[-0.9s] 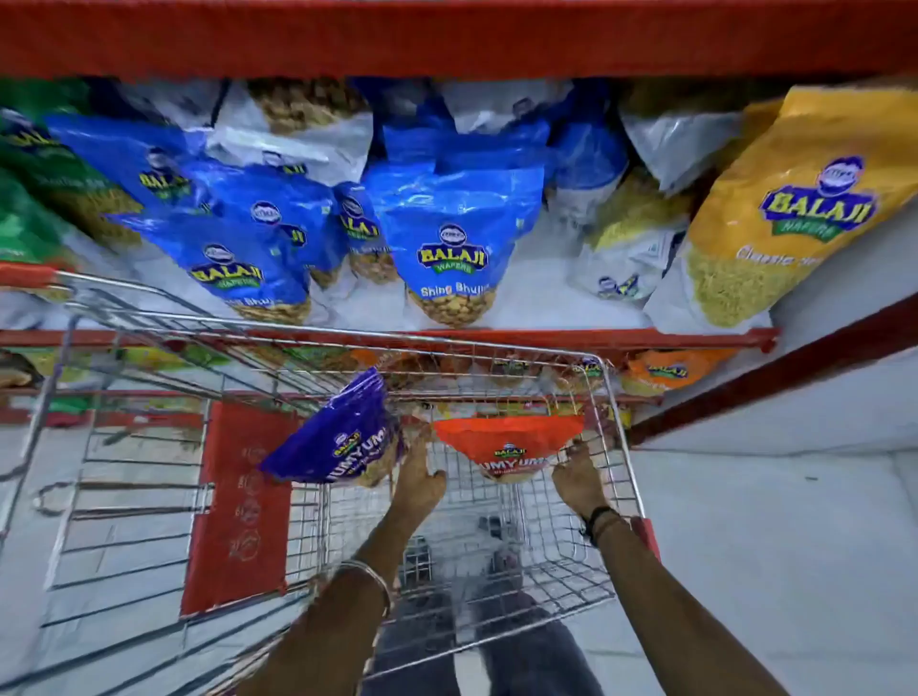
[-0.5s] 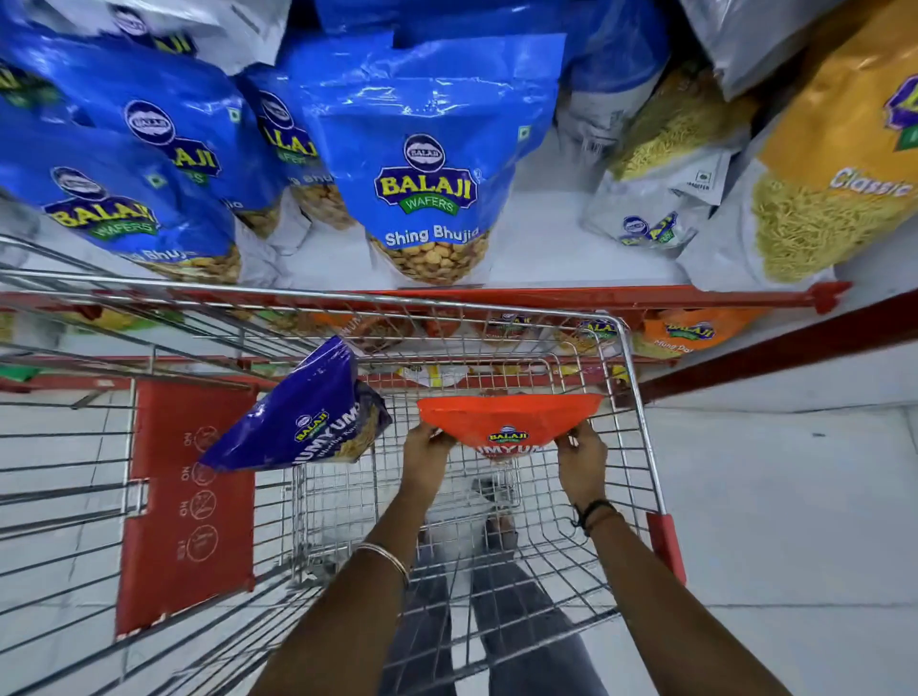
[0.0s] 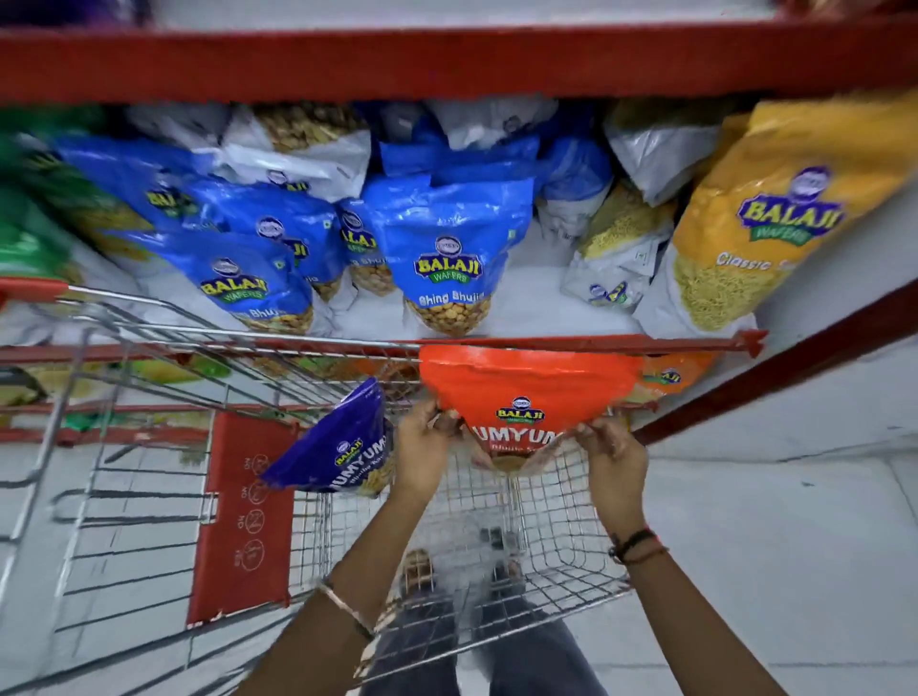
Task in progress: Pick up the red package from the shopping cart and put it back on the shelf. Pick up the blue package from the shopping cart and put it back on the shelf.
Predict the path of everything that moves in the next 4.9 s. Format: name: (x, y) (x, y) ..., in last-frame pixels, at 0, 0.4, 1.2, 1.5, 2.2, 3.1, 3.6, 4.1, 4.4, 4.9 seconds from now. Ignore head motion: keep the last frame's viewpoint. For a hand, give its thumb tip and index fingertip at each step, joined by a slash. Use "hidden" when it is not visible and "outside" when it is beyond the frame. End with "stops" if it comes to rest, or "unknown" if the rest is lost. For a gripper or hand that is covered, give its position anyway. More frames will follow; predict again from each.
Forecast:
red Numyums snack pouch: (521, 409) (601, 155) outside outside outside outside stops
dark blue Numyums snack pouch: (341, 448) (341, 448) (341, 448) (341, 448) (341, 448) (341, 448) (348, 449) (320, 402) (220, 249) outside
left hand: (448, 406)/(465, 399) (444, 186)/(456, 180) outside outside outside (341, 507)/(312, 502) (309, 479)/(315, 469) (269, 424)/(274, 424) (132, 274)/(147, 268) outside
right hand: (579, 428)/(580, 430) (742, 197)/(752, 197) outside outside outside (392, 447)/(395, 431) (391, 432)/(383, 418) (386, 409)/(373, 391) (367, 270)/(379, 272) outside

